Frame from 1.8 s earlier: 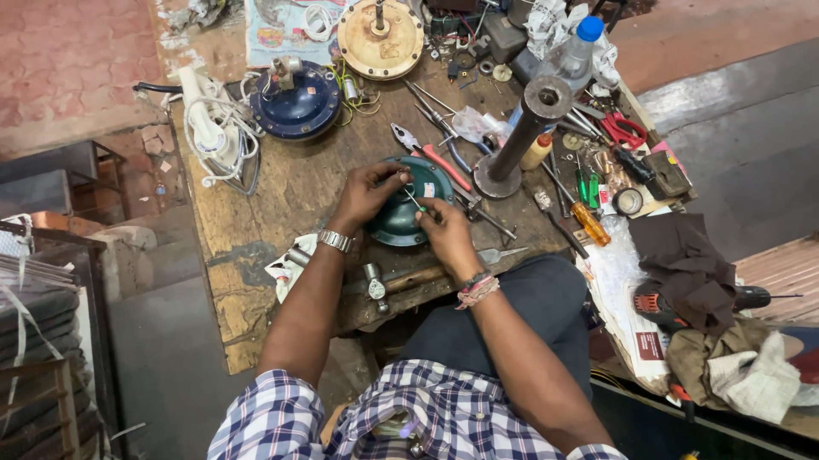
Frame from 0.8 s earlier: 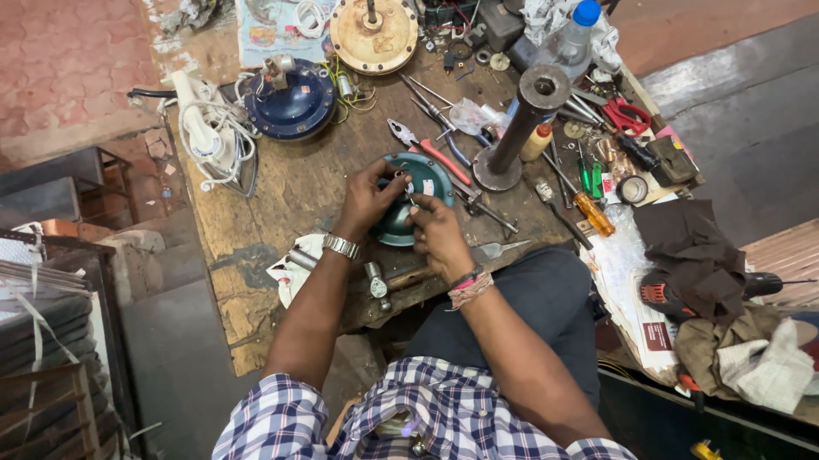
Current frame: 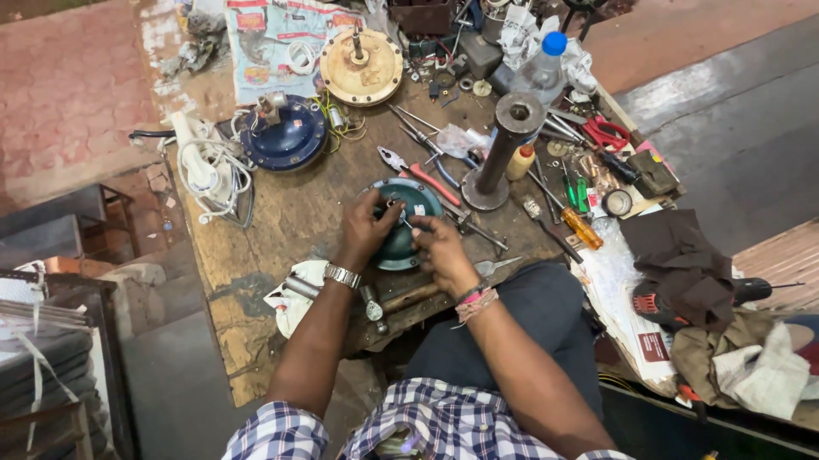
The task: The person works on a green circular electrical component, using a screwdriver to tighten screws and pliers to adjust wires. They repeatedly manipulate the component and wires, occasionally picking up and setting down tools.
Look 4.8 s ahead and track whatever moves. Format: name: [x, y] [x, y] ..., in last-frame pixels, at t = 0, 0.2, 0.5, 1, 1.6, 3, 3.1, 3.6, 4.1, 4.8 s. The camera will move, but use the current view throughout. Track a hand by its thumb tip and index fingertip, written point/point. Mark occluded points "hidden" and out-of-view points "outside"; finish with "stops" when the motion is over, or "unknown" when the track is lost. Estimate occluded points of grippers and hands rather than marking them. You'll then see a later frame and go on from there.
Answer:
small green-handled screwdriver: [415, 230] [423, 227] [426, 223] [421, 221] [415, 211] [412, 222] [412, 223] hidden hidden [410, 258]
left hand: [403, 204]/[387, 205] [402, 208]/[389, 205] [394, 200]/[391, 197] [390, 198]/[389, 198] [391, 200]/[396, 193] [395, 224]/[390, 215] [400, 229]/[390, 219] [395, 222]/[390, 212] [397, 223]/[389, 212] [401, 247]/[387, 235]
right hand: [415, 234]/[410, 221] [420, 235]/[415, 219] [421, 228]/[422, 215] [418, 224]/[417, 212] [414, 215]/[411, 204] [425, 225]/[409, 214] [417, 227]/[410, 217] [422, 224]/[405, 217] [420, 228]/[402, 220] [422, 263]/[412, 253]

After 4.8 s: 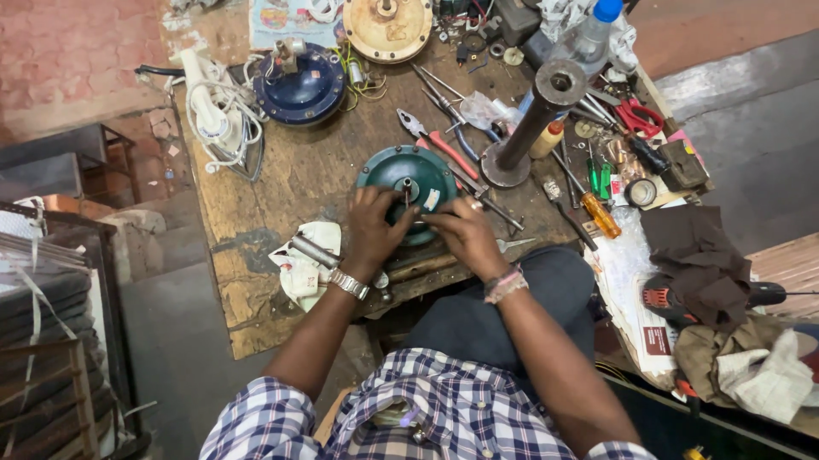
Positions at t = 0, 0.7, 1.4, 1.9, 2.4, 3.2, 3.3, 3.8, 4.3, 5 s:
small green-handled screwdriver: [424, 222] [439, 210] [428, 190] [429, 188] [428, 183] [422, 198] [419, 202] [425, 199] [422, 198] [429, 188]
left hand: [415, 211]/[402, 197] [413, 183]/[411, 170] [412, 162]/[408, 156] [411, 167]/[409, 158] [410, 169]/[409, 159] [412, 178]/[404, 165] [412, 178]/[404, 167] [415, 169]/[406, 165] stops
right hand: [436, 229]/[427, 218] [436, 213]/[436, 199] [428, 191]/[428, 181] [428, 189]/[424, 179] [428, 188]/[425, 178] [422, 198]/[415, 195] [422, 204]/[414, 199] [420, 200]/[419, 193] [420, 198]/[418, 192] [426, 189]/[417, 179]

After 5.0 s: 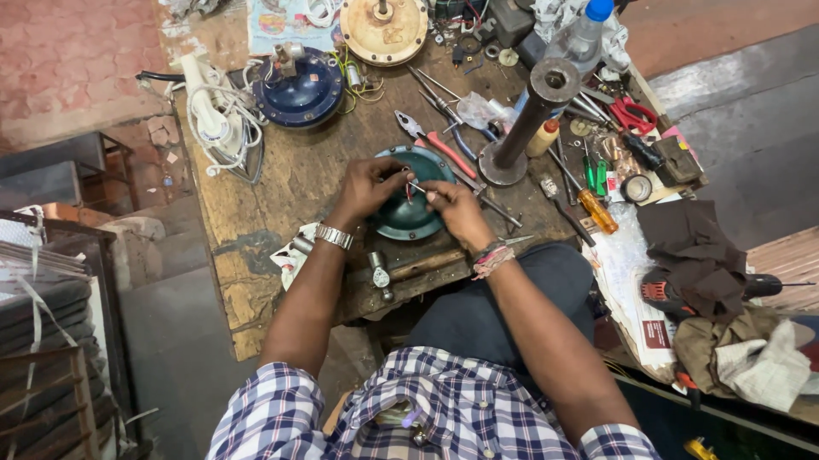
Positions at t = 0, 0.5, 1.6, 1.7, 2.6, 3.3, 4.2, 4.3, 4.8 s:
small green-handled screwdriver: [427, 193] hidden [463, 241] [466, 240] [476, 237] [465, 250] [470, 240] stops
left hand: [409, 177]/[405, 168] [409, 178]/[408, 167] [419, 219]/[411, 218] [417, 220]/[420, 225] [375, 223]/[353, 204] [375, 184]/[377, 172] [423, 193]/[408, 185] [424, 191]/[411, 187] [437, 188]/[403, 202]
right hand: [424, 194]/[415, 184] [439, 181]/[420, 175] [451, 242]/[452, 233] [452, 241]/[452, 232] [459, 233]/[470, 209] [449, 234]/[455, 227] stops

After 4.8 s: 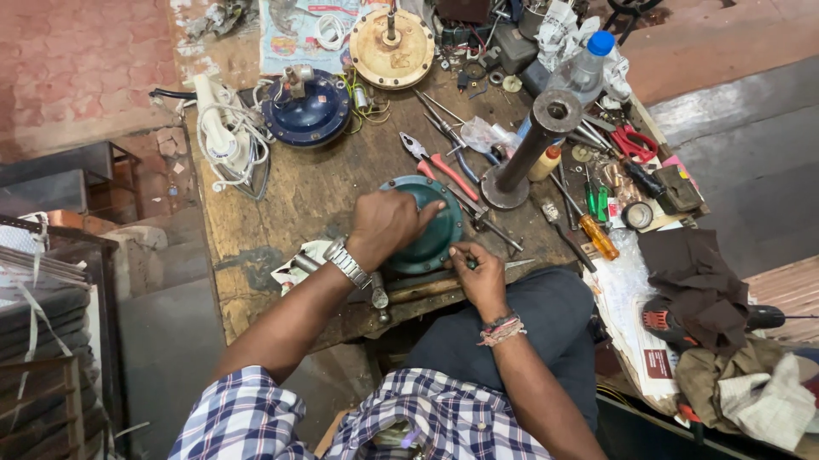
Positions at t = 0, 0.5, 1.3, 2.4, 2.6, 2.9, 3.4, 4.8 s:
white cylindrical capacitor with leads: [358, 97] [358, 97] [358, 97] [358, 97] [358, 97] [358, 97] [358, 164] [349, 186]
yellow-green wire tangle: [349, 84] [349, 84] [349, 84] [349, 84] [349, 84] [349, 84] [352, 144] [351, 167]
small metal clamp bracket: hidden hidden hidden hidden hidden hidden [337, 191] [421, 245]
left hand: [437, 207]/[403, 220] [419, 206]/[411, 214] [374, 152]/[376, 141] [366, 181]/[360, 164] [380, 162]/[370, 136] [373, 145]/[364, 135] [351, 195]/[345, 187] [411, 256]/[404, 231]
right hand: [452, 252]/[452, 246] [451, 250]/[451, 246] [454, 249]/[453, 246] [453, 248]/[454, 245] [455, 248]/[454, 245] [456, 250]/[457, 246] [455, 246]/[456, 242] [436, 246]/[435, 236]

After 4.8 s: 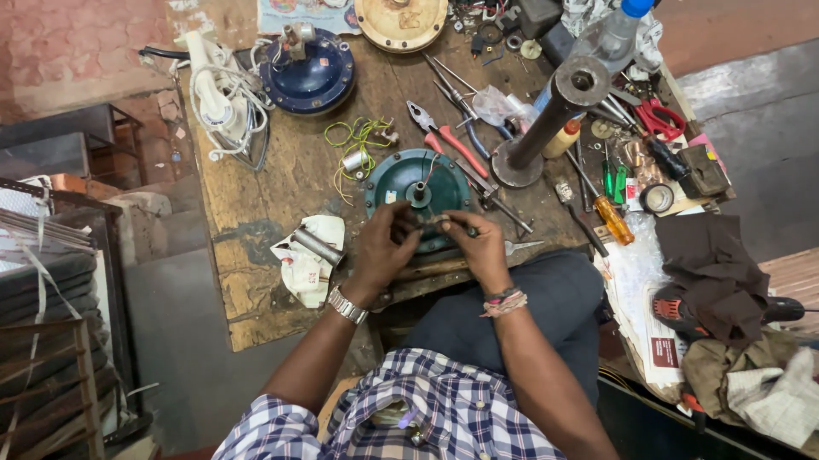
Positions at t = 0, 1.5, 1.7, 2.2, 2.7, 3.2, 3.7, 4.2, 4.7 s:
small green-handled screwdriver: [468, 230] [480, 233] [489, 228] [487, 229] [481, 228] [481, 229] [476, 228] [467, 222] [466, 241]
white cylindrical capacitor with leads: [356, 160] [356, 160] [360, 159] [326, 139] [324, 167] [342, 166] [353, 199] [353, 177] [353, 177]
small metal clamp bracket: [429, 222] [424, 193] stops
left hand: [418, 233]/[411, 207] [373, 188]/[362, 164] [355, 178]/[336, 155] [336, 150]/[322, 142] [329, 180]/[315, 169] [343, 180]/[332, 159] [344, 208]/[345, 189] [421, 217]/[389, 168] [421, 211]/[400, 159]
right hand: [443, 224]/[443, 213] [460, 220]/[467, 209] [470, 215]/[472, 208] [467, 217]/[468, 210] [462, 216]/[463, 211] [462, 217]/[462, 212] [457, 219]/[458, 213] [451, 214]/[453, 206] [444, 229]/[447, 219]

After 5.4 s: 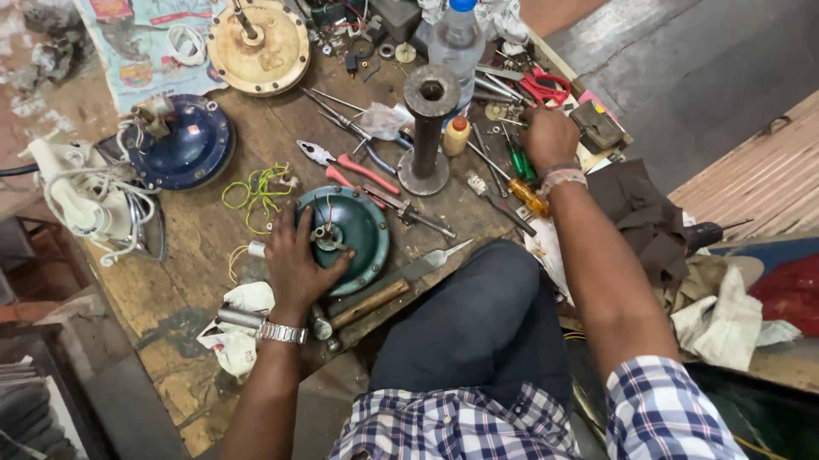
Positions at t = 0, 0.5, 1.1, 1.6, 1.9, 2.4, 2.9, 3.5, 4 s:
small green-handled screwdriver: [518, 123] [516, 121] [383, 257] [389, 247] [386, 247] [387, 241] [376, 245] [372, 247] [368, 247]
left hand: [349, 255]/[308, 209] [348, 254]/[304, 209] [340, 252]/[287, 223] [340, 250]/[314, 223] [334, 247]/[314, 228] [333, 247]/[322, 238] [346, 252]/[333, 243] [343, 261]/[333, 245] [328, 252]/[319, 235]
right hand: [522, 132]/[522, 121] [519, 130]/[525, 123] [364, 254]/[367, 244] [366, 249]/[364, 240] [364, 247]/[361, 237] [362, 242]/[359, 233] [356, 247]/[355, 240] [350, 249]/[356, 240] [346, 248]/[356, 235]

